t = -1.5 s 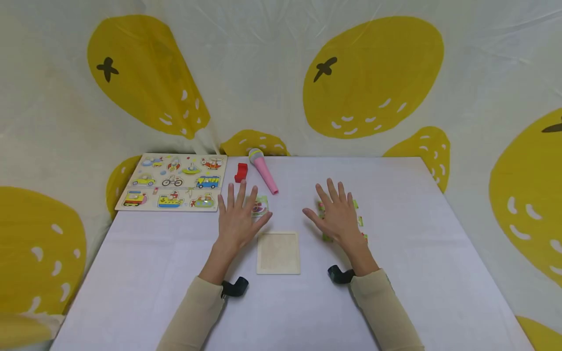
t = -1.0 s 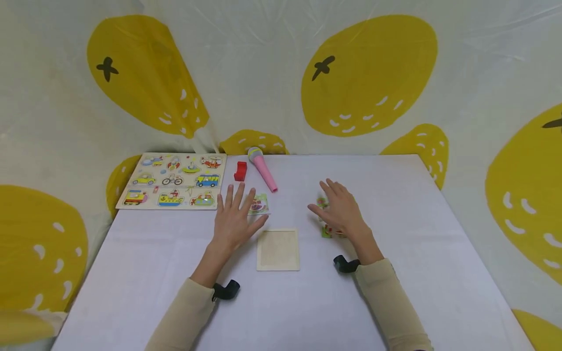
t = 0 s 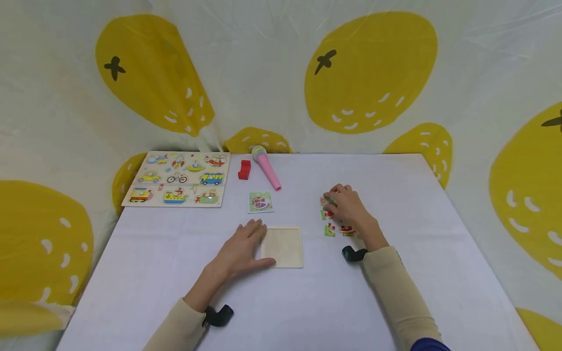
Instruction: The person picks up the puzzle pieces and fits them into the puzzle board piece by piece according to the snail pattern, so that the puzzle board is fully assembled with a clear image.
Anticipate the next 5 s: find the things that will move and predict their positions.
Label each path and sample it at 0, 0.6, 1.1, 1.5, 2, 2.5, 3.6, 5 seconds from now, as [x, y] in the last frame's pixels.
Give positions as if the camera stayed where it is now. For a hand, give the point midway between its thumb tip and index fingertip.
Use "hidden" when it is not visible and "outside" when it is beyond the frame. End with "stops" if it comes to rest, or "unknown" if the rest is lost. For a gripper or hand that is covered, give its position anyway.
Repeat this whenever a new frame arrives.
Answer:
square wooden puzzle tray: [282, 248] [286, 244] [291, 238] stops
pale green corner puzzle piece: [324, 201] [324, 201] [323, 201] [308, 207] [285, 221] [280, 227] stops
right hand: [330, 202] [330, 200] [329, 197] [315, 203] [293, 216] [287, 223] [294, 216] [342, 200]

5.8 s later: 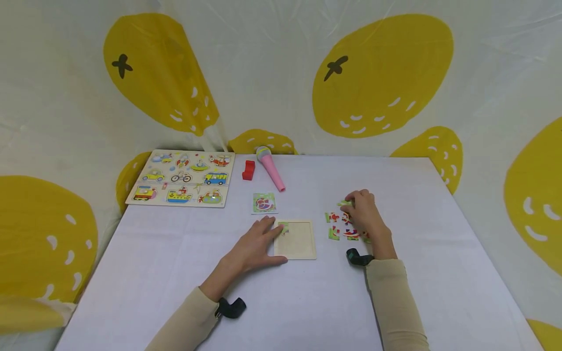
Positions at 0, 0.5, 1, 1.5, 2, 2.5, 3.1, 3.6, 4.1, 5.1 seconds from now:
green edge puzzle piece with red tip: [344, 204] [340, 203] [319, 208] [297, 224] [292, 227] stops
right hand: [350, 205] [352, 200] [330, 205] [307, 220] [302, 225] [301, 228] [304, 223] [325, 209] [349, 200] [366, 204]

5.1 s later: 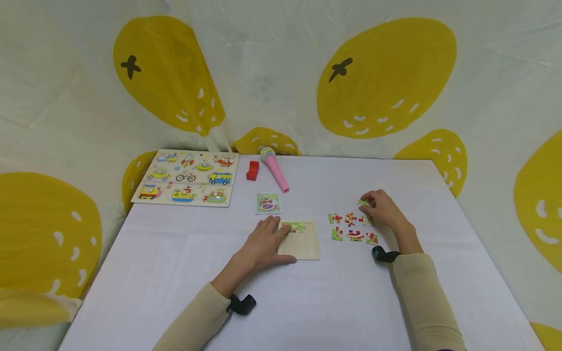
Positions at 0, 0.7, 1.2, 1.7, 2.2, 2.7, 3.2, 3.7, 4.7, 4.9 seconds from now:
green corner puzzle piece: [363, 204] [363, 202] [363, 203] [351, 205] [330, 214] [313, 223] [307, 227] stops
right hand: [369, 205] [371, 203] [374, 199] [362, 200] [340, 209] [324, 219] [316, 225] [313, 229] [333, 217] [339, 217]

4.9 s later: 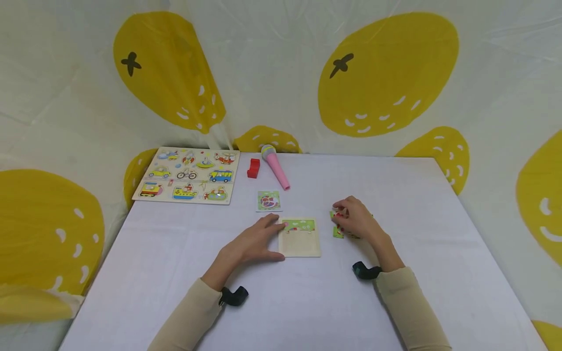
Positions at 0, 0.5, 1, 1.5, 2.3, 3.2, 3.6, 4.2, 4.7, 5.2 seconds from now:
green and red edge puzzle piece: [335, 214] [337, 216] [335, 215] [316, 220] [288, 234] stops
right hand: [340, 214] [343, 216] [344, 212] [326, 218] [296, 233] [295, 238] [301, 231] [328, 215] [345, 209] [353, 215]

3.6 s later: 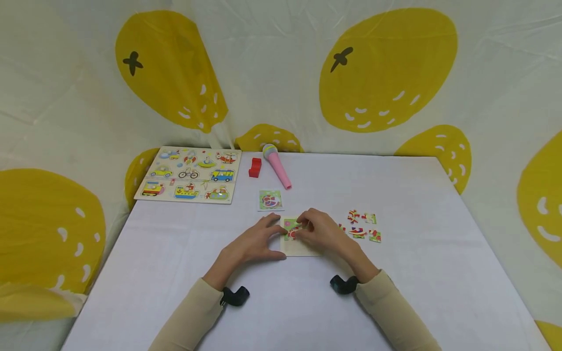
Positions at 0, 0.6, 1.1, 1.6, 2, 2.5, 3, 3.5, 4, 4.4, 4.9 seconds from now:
red and white center puzzle piece: [354, 216] hidden hidden [354, 214] [354, 214] [353, 213] [349, 212] [327, 219] [304, 232] [301, 234] [300, 234]
right hand: [302, 230] [329, 214] [347, 208] [355, 214] [356, 214] [358, 213] [356, 207] [334, 214] [313, 227] [308, 231] [308, 232]

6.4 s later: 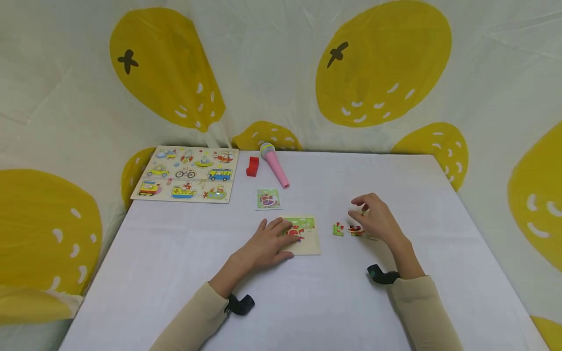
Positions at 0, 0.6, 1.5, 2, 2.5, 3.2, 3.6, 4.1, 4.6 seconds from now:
green and white edge puzzle piece with red tab: hidden [368, 214] [368, 214] [358, 209] [329, 218] [310, 233] stops
right hand: [358, 209] [377, 215] [381, 215] [371, 209] [342, 218] [319, 231] [318, 234] stops

